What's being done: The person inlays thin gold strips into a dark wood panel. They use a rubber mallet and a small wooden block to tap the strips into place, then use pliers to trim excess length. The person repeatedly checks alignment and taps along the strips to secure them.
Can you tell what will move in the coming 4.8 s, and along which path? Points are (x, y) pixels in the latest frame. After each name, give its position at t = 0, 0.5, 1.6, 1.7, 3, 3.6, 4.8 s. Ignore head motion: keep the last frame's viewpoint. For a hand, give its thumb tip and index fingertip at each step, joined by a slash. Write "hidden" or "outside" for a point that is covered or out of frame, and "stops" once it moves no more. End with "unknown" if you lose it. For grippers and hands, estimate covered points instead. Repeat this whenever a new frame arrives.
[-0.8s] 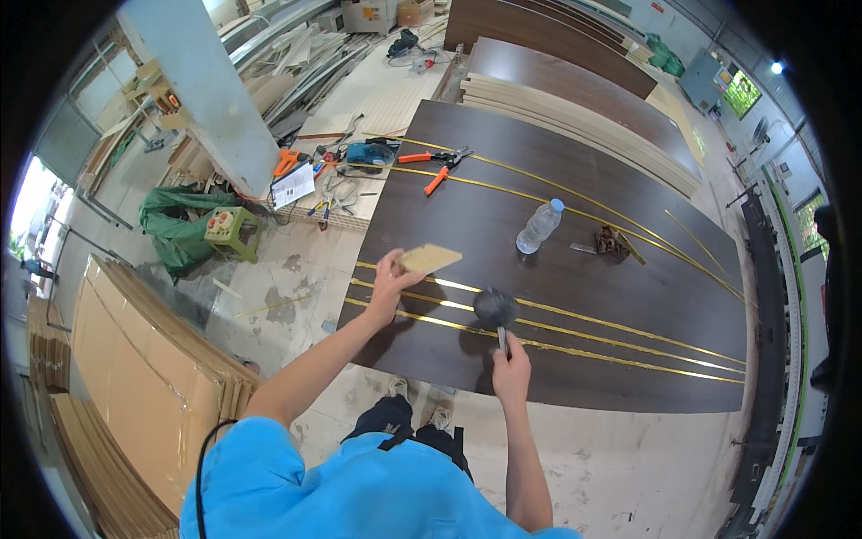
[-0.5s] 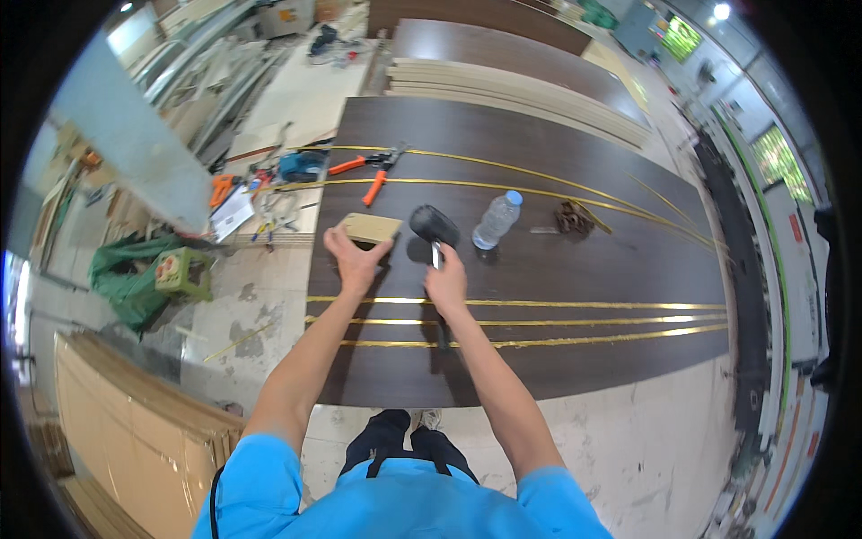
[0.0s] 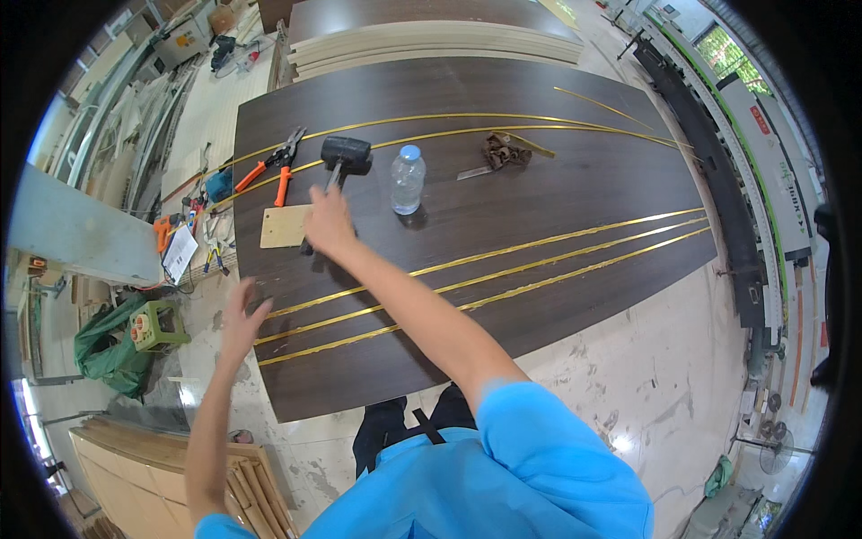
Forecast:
small wooden block: (284, 226) (284, 226) (284, 226) (284, 226) (326, 225) (226, 437) (215, 399)
black rubber mallet: (338, 170) (356, 179) stops
clear water bottle with blue cap: (407, 181) (407, 181) (407, 181) (407, 181) (441, 188) (253, 358) (275, 297)
blue air gun with hose: hidden (407, 496) (365, 488) stops
left hand: (264, 309)/(247, 287) (394, 504)/(393, 502) (509, 513)/(507, 510) (508, 512)/(505, 509) (315, 242)/(324, 201) (250, 431)/(236, 419) (223, 408)/(230, 409)
right hand: (312, 216)/(316, 201) (428, 420)/(427, 419) (470, 467)/(464, 460) (467, 455)/(461, 449) (446, 169)/(453, 155) (247, 343)/(236, 324) (279, 301)/(279, 293)

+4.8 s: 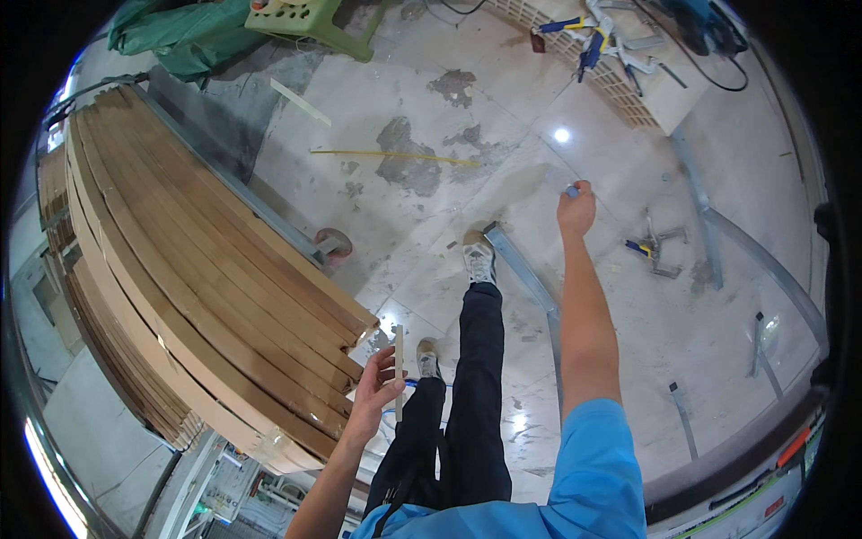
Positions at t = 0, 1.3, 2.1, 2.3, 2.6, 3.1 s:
small wooden block: (399, 371) (708, 236) hidden hidden hidden hidden
clear water bottle with blue cap: (572, 193) (641, 222) hidden hidden hidden hidden
orange-handled snips: hidden hidden hidden hidden (816, 384) (790, 463)
left hand: (403, 384)/(394, 350) (634, 211)/(591, 172) unknown
right hand: (565, 195)/(575, 186) (758, 419)/(777, 421) (768, 432)/(771, 435) (812, 394)/(801, 427) (811, 350)/(804, 389) (798, 424)/(782, 456)

